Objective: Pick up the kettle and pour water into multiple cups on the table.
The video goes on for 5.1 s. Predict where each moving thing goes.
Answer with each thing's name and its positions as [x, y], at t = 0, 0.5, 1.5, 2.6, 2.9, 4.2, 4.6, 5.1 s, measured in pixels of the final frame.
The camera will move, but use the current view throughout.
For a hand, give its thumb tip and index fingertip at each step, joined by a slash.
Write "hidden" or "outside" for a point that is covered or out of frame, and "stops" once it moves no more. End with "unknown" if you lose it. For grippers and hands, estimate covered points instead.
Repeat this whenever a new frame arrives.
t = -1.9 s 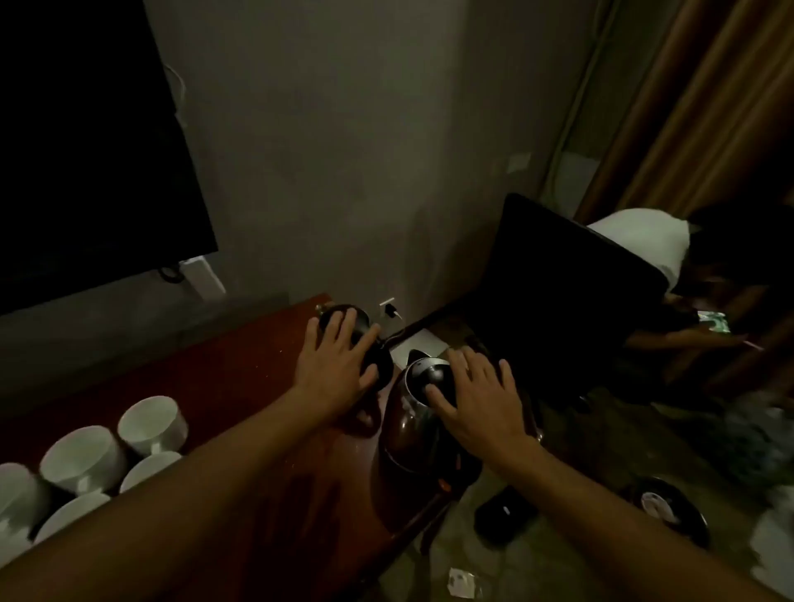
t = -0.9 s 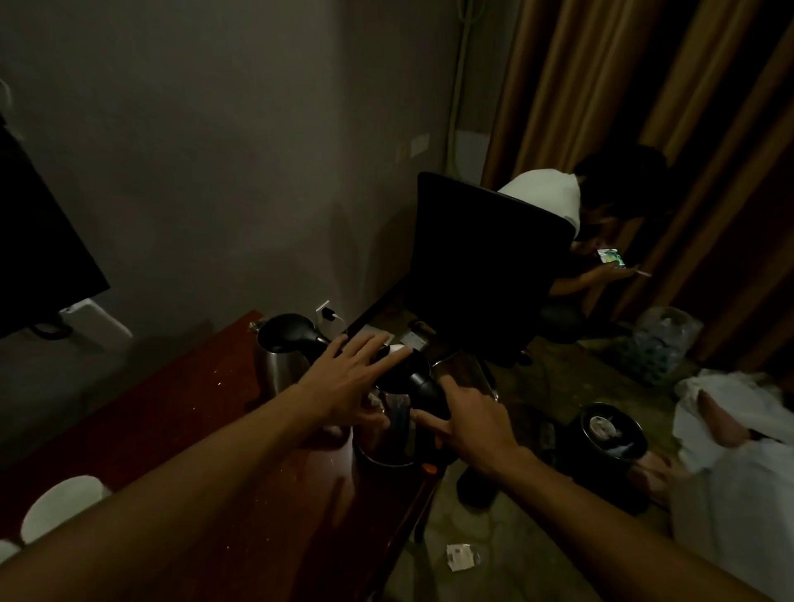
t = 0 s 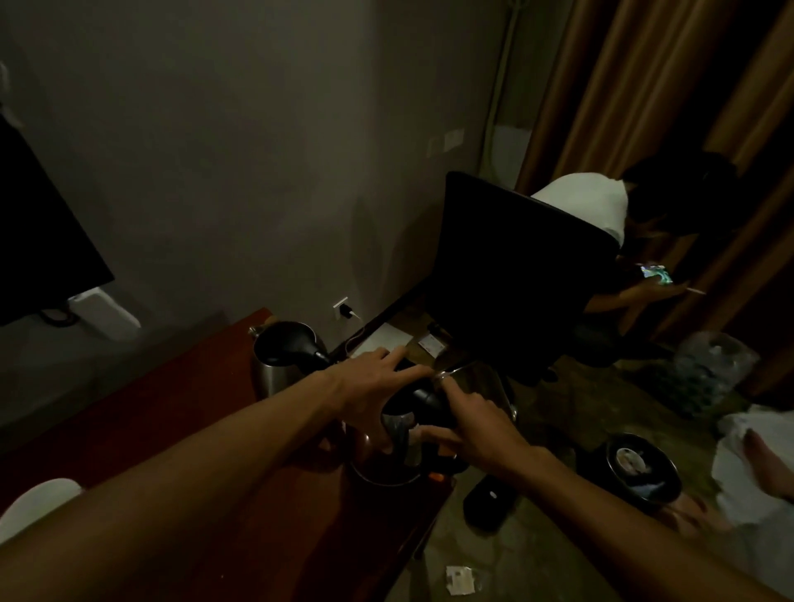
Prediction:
shiny steel kettle with black lid and orange switch: [397, 428] [402, 422] [322, 570] outside outside outside outside outside
left hand: [389, 449]/[434, 369] [387, 451]/[433, 367] [321, 587]/[361, 457] outside outside outside outside outside
right hand: [411, 427]/[425, 373] [409, 425]/[421, 382] [346, 559]/[358, 491] outside/[164, 545] outside/[135, 551] outside/[41, 588] outside/[90, 567] outside/[94, 559]

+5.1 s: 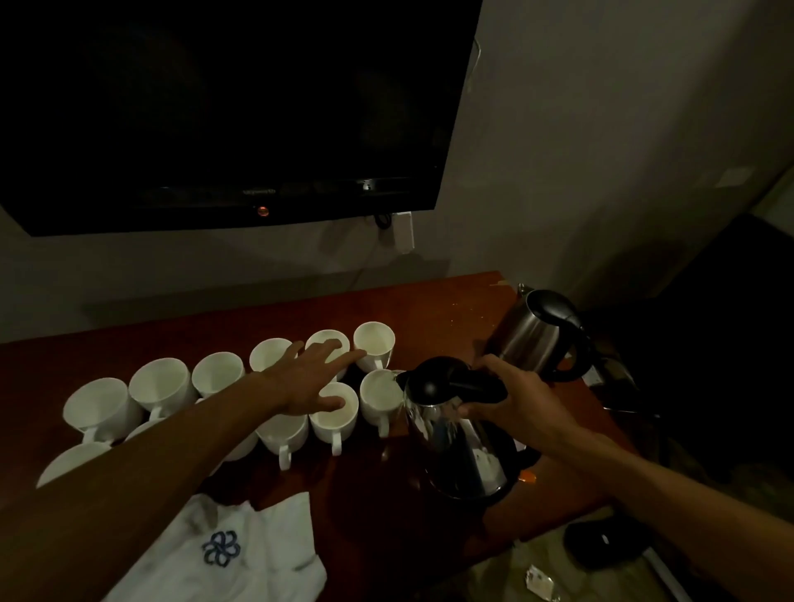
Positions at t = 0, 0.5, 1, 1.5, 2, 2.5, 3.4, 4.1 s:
shiny steel kettle with black lid and orange switch: [458, 429] [457, 428] [456, 426] [458, 425] [456, 425] [455, 421] [466, 387] [439, 352]
left hand: [343, 400]/[361, 344] [341, 401]/[359, 345] [340, 394]/[357, 343] [335, 390]/[350, 342] [341, 386]/[354, 339] [348, 389]/[359, 343] [348, 373]/[360, 328] [345, 348]/[358, 305]
right hand: [460, 410]/[468, 379] [457, 411]/[466, 378] [459, 409]/[466, 376] [463, 411]/[467, 376] [461, 410]/[465, 376] [464, 412]/[466, 368] [487, 382]/[490, 345] [449, 335]/[449, 310]

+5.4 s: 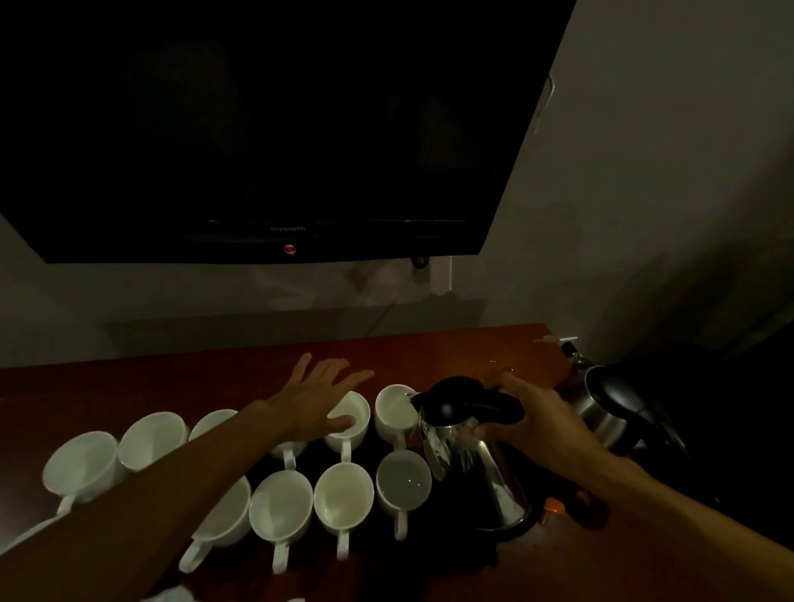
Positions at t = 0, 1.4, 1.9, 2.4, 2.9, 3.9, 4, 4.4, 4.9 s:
shiny steel kettle with black lid and orange switch: [475, 454] [478, 459] [478, 459] [483, 461] [482, 463] [513, 483] [523, 501] [533, 592] outside
left hand: [354, 418]/[370, 365] [352, 419]/[366, 364] [352, 419]/[366, 365] [356, 430]/[372, 375] [355, 430]/[370, 374] [355, 442]/[367, 381] [356, 446]/[368, 383] [351, 492]/[366, 420] [343, 532]/[361, 454]
right hand: [478, 434]/[480, 394] [474, 433]/[475, 395] [471, 429]/[477, 394] [479, 433]/[484, 397] [478, 437]/[480, 397] [526, 478]/[533, 422] [536, 492]/[543, 435] [546, 582]/[555, 506] outside/[495, 572]

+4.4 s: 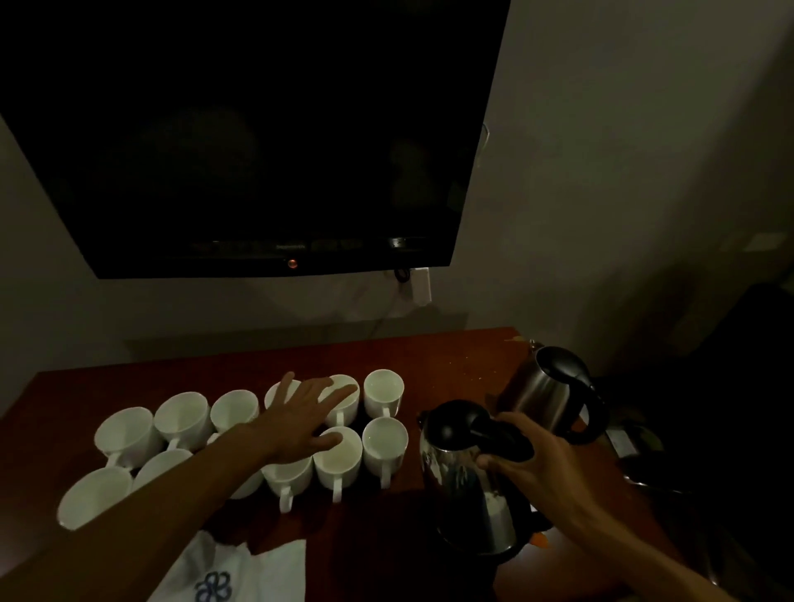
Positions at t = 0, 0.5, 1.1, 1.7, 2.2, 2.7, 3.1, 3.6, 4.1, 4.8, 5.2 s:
shiny steel kettle with black lid and orange switch: [473, 477] [426, 523] [403, 526] [371, 511] [358, 494] [363, 514] [363, 515] [362, 510] stops
left hand: [342, 433]/[353, 379] [335, 455]/[348, 399] [304, 448]/[318, 397] [294, 448]/[318, 402] [299, 457]/[325, 408] [297, 460]/[323, 410] [300, 464]/[325, 413] [295, 467]/[318, 415] [297, 466]/[319, 419] stops
right hand: [480, 465]/[489, 418] [435, 516]/[444, 463] [404, 513]/[417, 463] [369, 496]/[394, 447] [351, 472]/[387, 431] [354, 492]/[379, 445] [354, 494]/[381, 446] [356, 487]/[379, 443] [350, 483]/[376, 440] stops

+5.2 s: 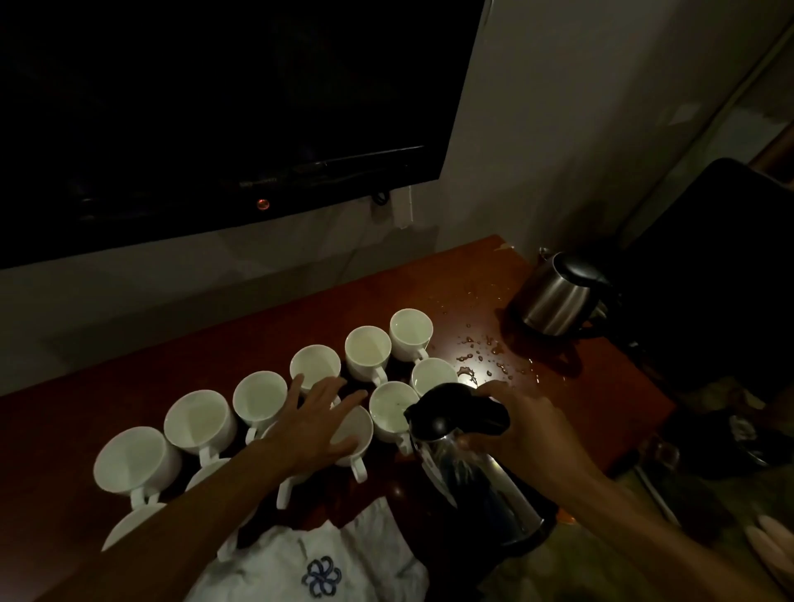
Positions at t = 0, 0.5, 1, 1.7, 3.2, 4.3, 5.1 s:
shiny steel kettle with black lid and orange switch: [479, 465] [480, 467] [479, 470] [503, 400] [458, 359] [466, 361] [470, 363]
left hand: [359, 438]/[363, 385] [360, 430]/[363, 379] [367, 428]/[372, 374] [362, 366]/[361, 311] [335, 346]/[335, 292] [329, 352]/[328, 299] [322, 350]/[319, 299]
right hand: [459, 443]/[465, 394] [457, 445]/[464, 394] [482, 466]/[485, 409] [516, 383]/[523, 323] [437, 324]/[442, 280] [439, 328]/[444, 284] [443, 329]/[444, 295]

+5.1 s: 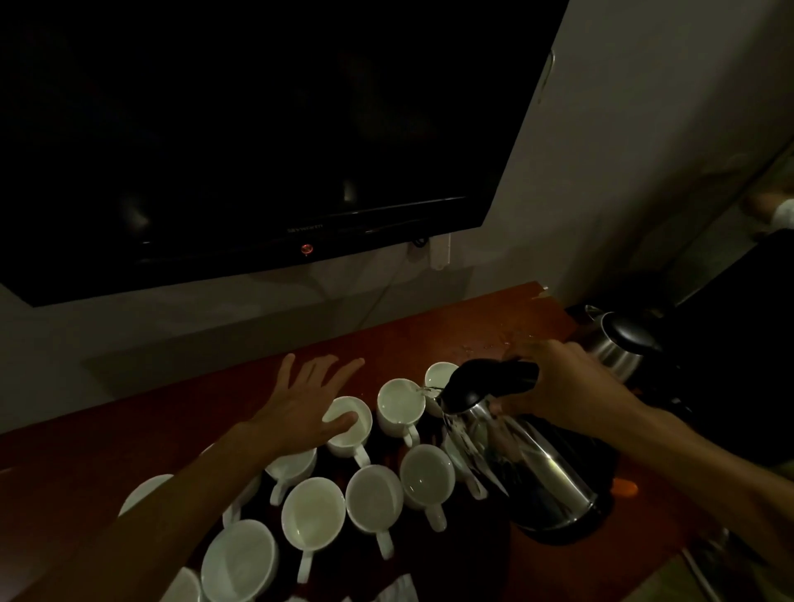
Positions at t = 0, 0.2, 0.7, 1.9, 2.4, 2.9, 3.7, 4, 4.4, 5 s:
shiny steel kettle with black lid and orange switch: [520, 449] [515, 450] [502, 448] [448, 461] [445, 465] [443, 462] [442, 461] [445, 462] [447, 462] [441, 466]
left hand: [356, 409]/[357, 353] [353, 412]/[353, 356] [352, 418]/[350, 359] [315, 428]/[310, 369] [321, 430]/[316, 370] [314, 430]/[310, 370] [308, 432]/[303, 371] [315, 432]/[312, 370] [320, 431]/[318, 370] [329, 427]/[327, 364]
right hand: [491, 407]/[492, 366] [487, 409]/[487, 367] [484, 402]/[487, 359] [414, 418]/[415, 371] [409, 420]/[409, 376] [402, 416]/[403, 373] [402, 418]/[402, 376] [406, 415]/[408, 372] [419, 415]/[425, 370] [431, 425]/[438, 373]

